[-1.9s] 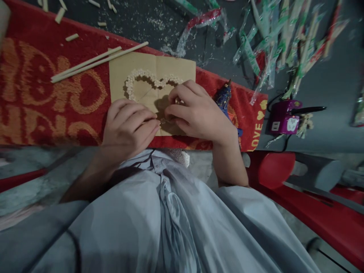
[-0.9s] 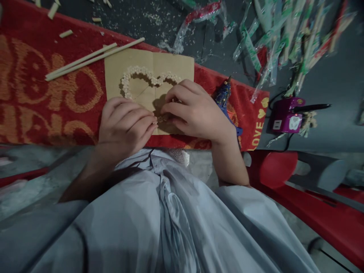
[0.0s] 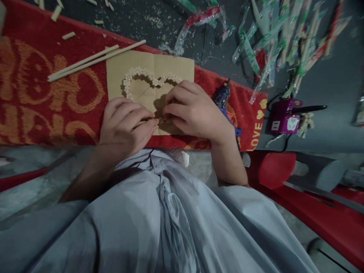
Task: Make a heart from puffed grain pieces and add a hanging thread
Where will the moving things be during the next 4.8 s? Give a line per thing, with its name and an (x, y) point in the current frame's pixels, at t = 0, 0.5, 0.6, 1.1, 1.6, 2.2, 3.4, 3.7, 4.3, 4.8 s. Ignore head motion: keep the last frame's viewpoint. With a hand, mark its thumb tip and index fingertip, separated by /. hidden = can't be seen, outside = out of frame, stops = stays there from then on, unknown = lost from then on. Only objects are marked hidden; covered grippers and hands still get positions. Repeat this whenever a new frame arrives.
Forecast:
blue hot glue gun: (224, 108) (224, 108) (224, 108) (224, 108) (224, 108) (218, 111) (211, 123) (208, 120) stops
left hand: (152, 125)/(159, 130) (152, 126)/(159, 129) (153, 126)/(158, 128) (153, 124)/(159, 125) (153, 127)/(160, 124) (152, 124)/(157, 122) (157, 123)/(159, 119) (157, 122)/(159, 122) stops
right hand: (165, 113)/(167, 120) (164, 112)/(165, 118) (166, 111)/(165, 118) (173, 114)/(165, 111) (208, 112)/(216, 96) (219, 123)/(223, 112) (204, 136)/(206, 144) (200, 133)/(206, 143) (198, 131)/(206, 141) (198, 130)/(209, 141)

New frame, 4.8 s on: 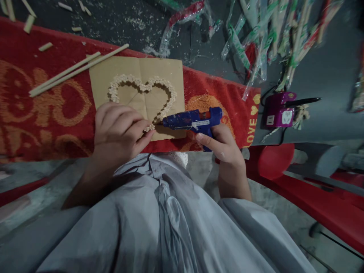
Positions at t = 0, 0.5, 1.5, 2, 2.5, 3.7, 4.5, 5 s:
blue hot glue gun: (197, 122) (197, 122) (224, 120) (228, 108) stops
right hand: (190, 134)/(203, 144) (191, 135)/(201, 145) (228, 133)/(217, 139) (222, 118)/(234, 98) (160, 117)/(154, 115) (150, 118)/(157, 126) (153, 116)/(154, 123) (151, 115)/(154, 125)

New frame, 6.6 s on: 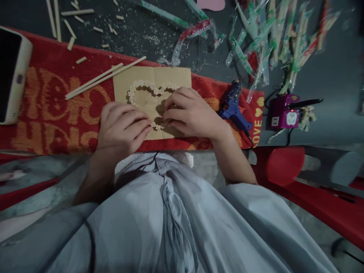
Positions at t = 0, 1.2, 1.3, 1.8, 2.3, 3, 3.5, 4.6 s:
blue hot glue gun: (233, 108) (229, 105) (230, 103) (298, 98) (198, 150) (183, 151) stops
left hand: (147, 126)/(154, 127) (147, 125)/(155, 123) (147, 123)/(153, 123) (147, 122)/(151, 121) (149, 123)/(153, 119) (150, 124)/(154, 124) stops
right hand: (167, 120)/(162, 120) (226, 117)/(236, 105) (229, 117)/(236, 104) (264, 107)/(259, 112) (186, 156)/(192, 163) (174, 159)/(175, 166) stops

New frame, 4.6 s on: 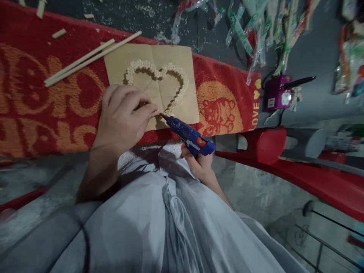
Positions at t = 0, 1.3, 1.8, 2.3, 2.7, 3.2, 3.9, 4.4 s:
blue hot glue gun: (191, 136) (198, 130) (198, 130) (197, 130) (197, 130) (197, 129) (197, 129) (243, 103)
right hand: (180, 150)/(183, 157) (191, 143)/(187, 147) (191, 143)/(191, 148) (191, 143)/(191, 148) (192, 143)/(190, 146) (192, 143)/(190, 146) (191, 143)/(192, 148) (230, 120)/(227, 114)

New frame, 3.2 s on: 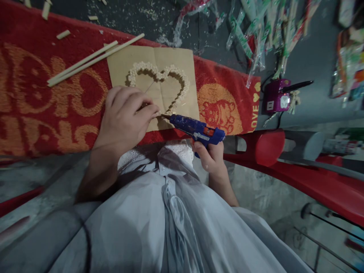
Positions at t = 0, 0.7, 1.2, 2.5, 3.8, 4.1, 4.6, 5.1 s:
blue hot glue gun: (198, 130) (197, 131) (243, 105) (225, 103) stops
right hand: (192, 144)/(190, 147) (191, 144)/(192, 149) (230, 122)/(227, 115) (162, 112)/(163, 112) (170, 119)/(162, 118) (168, 120)/(163, 114) (161, 115)/(160, 113) (160, 114)/(159, 114)

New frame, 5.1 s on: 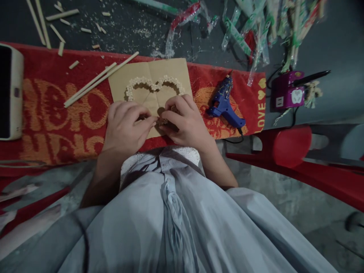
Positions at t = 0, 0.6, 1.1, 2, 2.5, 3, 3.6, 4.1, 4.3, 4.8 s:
left hand: (151, 123)/(156, 124) (150, 128)/(133, 93) (150, 120)/(129, 87) (153, 123)/(154, 121) (155, 121)/(156, 120) (153, 124)/(154, 119) (148, 126)/(130, 88) (149, 122)/(133, 85) (149, 121)/(134, 84) (149, 121)/(131, 82)
right hand: (159, 122)/(158, 121) (166, 131)/(174, 96) (162, 128)/(159, 119) (161, 122)/(156, 121) (160, 122)/(157, 121) (170, 126)/(168, 113) (166, 128)/(176, 84) (162, 126)/(170, 83) (162, 125)/(170, 82) (167, 119)/(170, 80)

